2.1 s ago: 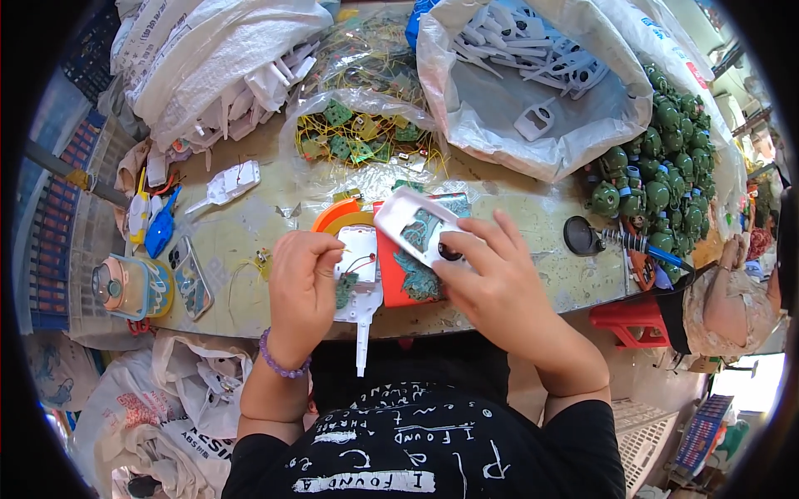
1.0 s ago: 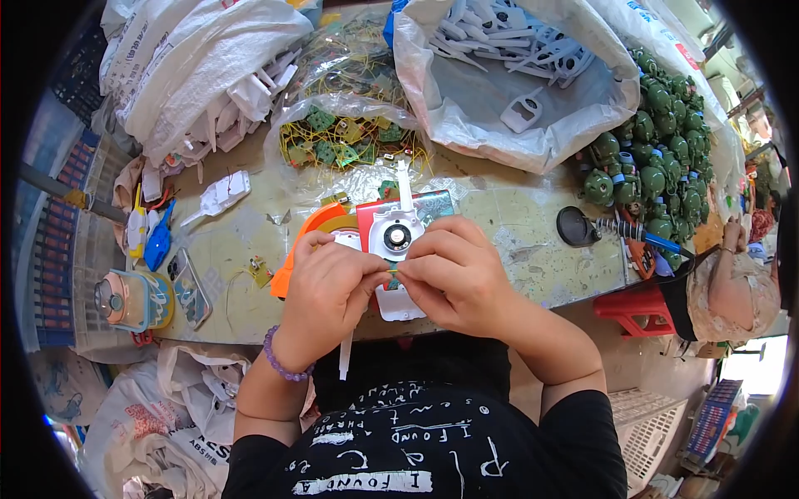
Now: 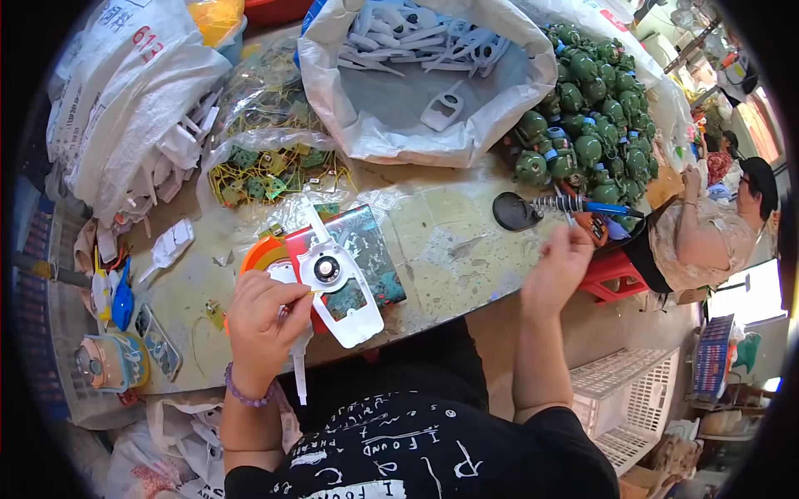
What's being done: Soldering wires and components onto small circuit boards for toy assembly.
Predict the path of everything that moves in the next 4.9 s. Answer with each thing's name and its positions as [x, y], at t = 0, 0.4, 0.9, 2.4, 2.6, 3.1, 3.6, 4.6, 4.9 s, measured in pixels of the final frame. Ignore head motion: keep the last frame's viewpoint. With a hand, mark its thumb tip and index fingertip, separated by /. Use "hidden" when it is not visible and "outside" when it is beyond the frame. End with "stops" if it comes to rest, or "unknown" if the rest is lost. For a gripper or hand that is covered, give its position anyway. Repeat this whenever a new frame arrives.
blue-handled soldering iron: [592, 207] [618, 205] [488, 341] [415, 334] [418, 334] [430, 335] [422, 334] [455, 304] [447, 311]
left hand: [304, 296]/[301, 291] [303, 300]/[299, 294] [314, 286]/[311, 287] [318, 294]/[314, 295] [319, 294]/[315, 297] [319, 293]/[315, 294] [320, 293]/[316, 294] [330, 296]/[324, 297] [330, 295]/[326, 298]
right hand: [563, 225]/[568, 224] [621, 195]/[618, 195] [510, 384]/[524, 342] [430, 360]/[437, 333] [424, 361]/[433, 336] [437, 357]/[449, 337] [435, 356]/[445, 336] [480, 334]/[489, 302] [475, 344]/[482, 311]

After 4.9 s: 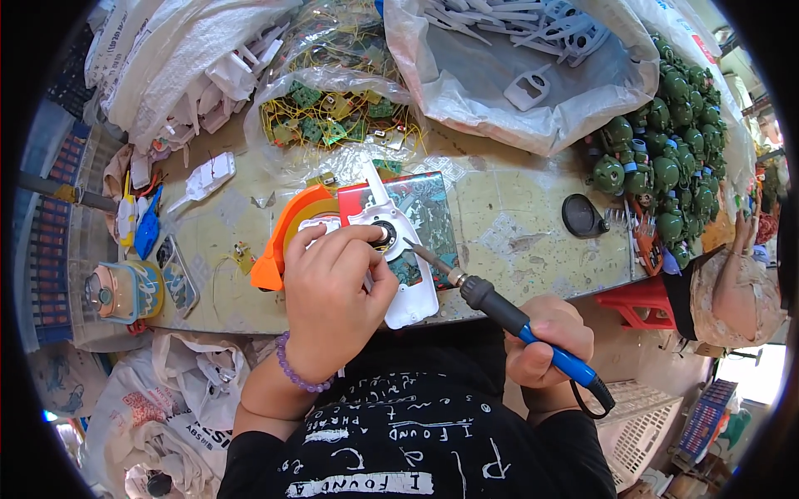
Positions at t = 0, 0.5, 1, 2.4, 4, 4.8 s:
white plastic toy cover with speaker: [397, 249] [397, 249] [397, 249] [384, 250] [307, 263] [333, 234]
white plastic toy housing with wires: [321, 226] [321, 226] [321, 226] [321, 226] [335, 255] [327, 265]
blue-handled soldering iron: [518, 323] [503, 324] [496, 315] [662, 232] stops
left hand: [377, 263]/[372, 267] [378, 264]/[373, 267] [377, 264]/[373, 266] [364, 264]/[363, 264] [313, 298]/[372, 309] [319, 271]/[356, 308]
right hand: [527, 358]/[541, 323] [502, 351]/[523, 324] [500, 343]/[511, 314] [648, 230]/[649, 232] [361, 361]/[349, 362] [384, 328]/[387, 349]

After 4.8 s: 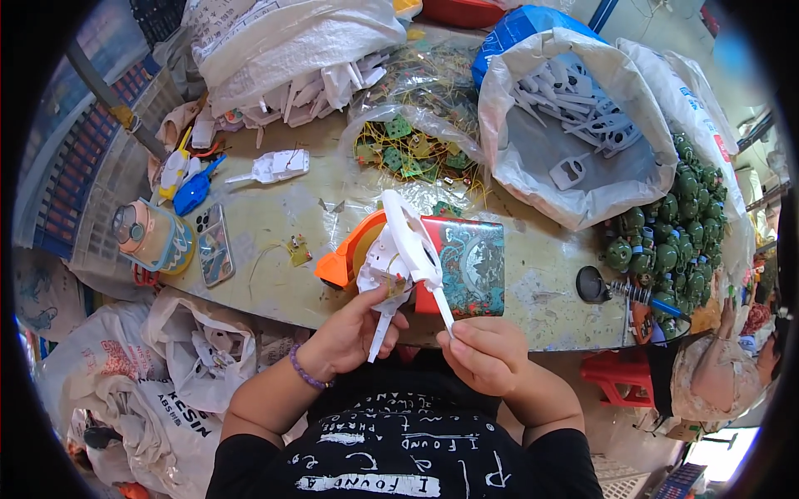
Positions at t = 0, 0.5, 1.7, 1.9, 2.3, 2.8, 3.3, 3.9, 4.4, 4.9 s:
white plastic toy cover with speaker: [413, 249] [389, 227] hidden hidden hidden hidden hidden hidden hidden hidden
white plastic toy housing with wires: [385, 277] [367, 253] hidden hidden hidden hidden hidden hidden hidden hidden
white plastic toy housing with wires: hidden hidden hidden hidden [329, 83] [315, 161] [382, 291] [409, 265] stops
left hand: [376, 280]/[401, 320] [366, 245]/[408, 263] [191, 318]/[194, 309] [288, 200]/[290, 186] [342, 89]/[326, 97] [299, 137]/[315, 119] [403, 284]/[422, 277] [367, 196]/[365, 176] [364, 164]/[368, 158] [371, 156]/[370, 137]
right hand: [439, 335]/[452, 346] [404, 340]/[403, 333] [464, 339]/[464, 333] [511, 306]/[518, 297] [501, 313]/[504, 304] [500, 287]/[509, 272] [395, 339]/[393, 327] [430, 265]/[430, 248] [459, 294]/[462, 274] [476, 290]/[481, 271]

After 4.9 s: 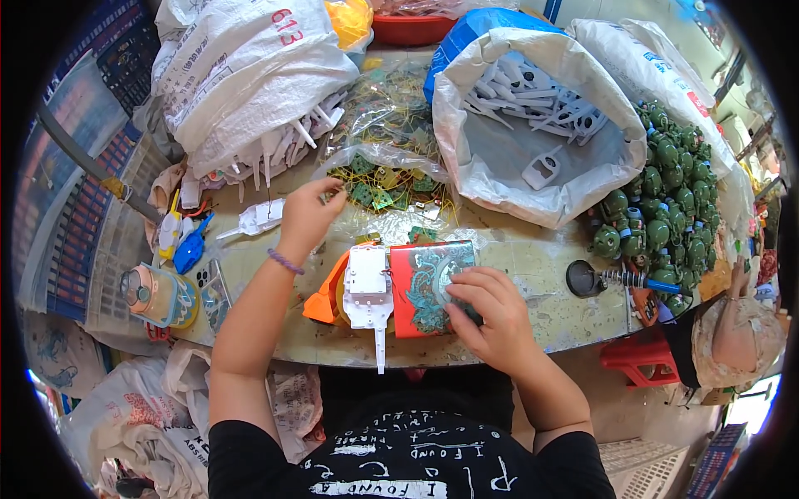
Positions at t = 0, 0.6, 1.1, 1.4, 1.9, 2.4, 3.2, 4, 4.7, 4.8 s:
blue-handled soldering iron: [645, 282] [645, 282] [645, 282] [645, 282] [645, 282] [645, 282] [645, 282] [665, 290] [500, 376] [497, 371]
green circuit board with yellow wires: [332, 195] [420, 256] [445, 245] [439, 249] [433, 283] [421, 278] [436, 278] stops
left hand: [342, 196]/[338, 178] [404, 256]/[412, 227] [424, 279]/[432, 210] [417, 254]/[433, 230] [384, 298]/[396, 288] [400, 294]/[403, 286] [407, 298]/[412, 289] [402, 301]/[407, 292] [410, 298]/[411, 295] [410, 299]/[410, 295]
right hand: [452, 309]/[452, 290] [445, 253]/[461, 221] [450, 250]/[454, 224] [453, 251]/[468, 225] [446, 286]/[457, 273] [424, 299]/[431, 286] [455, 290]/[456, 266] [677, 286]/[674, 288] [499, 405]/[509, 396] [492, 402]/[503, 393]

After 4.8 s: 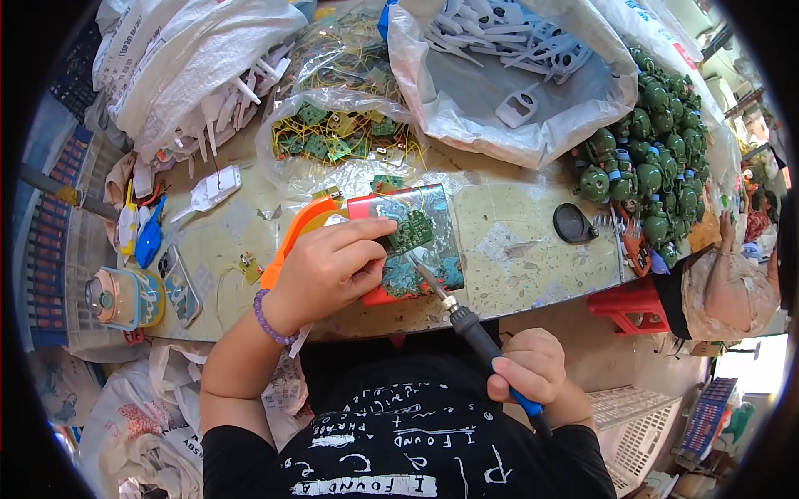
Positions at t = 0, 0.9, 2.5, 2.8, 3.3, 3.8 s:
blue-handled soldering iron: [484, 346] [471, 345] [477, 345] [470, 343] [483, 340] [501, 329]
right hand: [482, 372]/[493, 364] [462, 368]/[473, 358] [468, 366]/[480, 357] [463, 365]/[473, 355] [472, 366]/[487, 356] [497, 353]/[510, 345]

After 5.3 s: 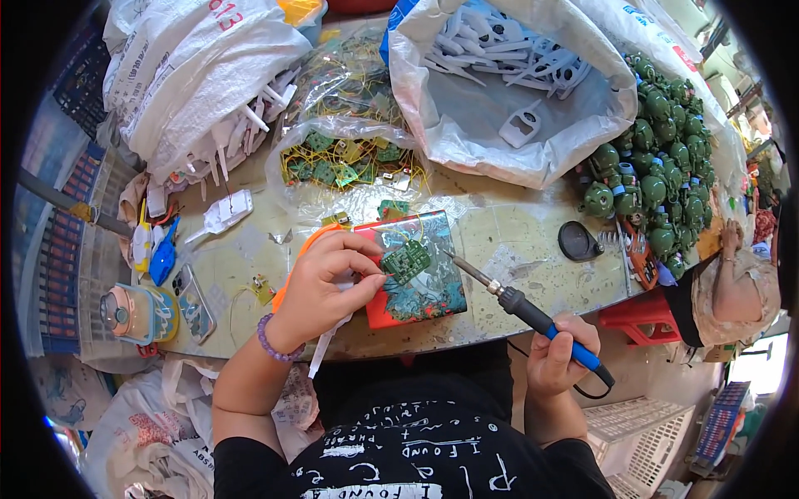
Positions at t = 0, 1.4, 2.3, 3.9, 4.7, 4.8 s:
blue-handled soldering iron: [539, 321] [515, 332] [504, 332] [654, 244] stops
right hand: [559, 339]/[562, 323] [506, 352]/[515, 342] [492, 357]/[503, 345] [656, 227]/[651, 235] [508, 155]/[509, 145] [502, 133]/[503, 122]

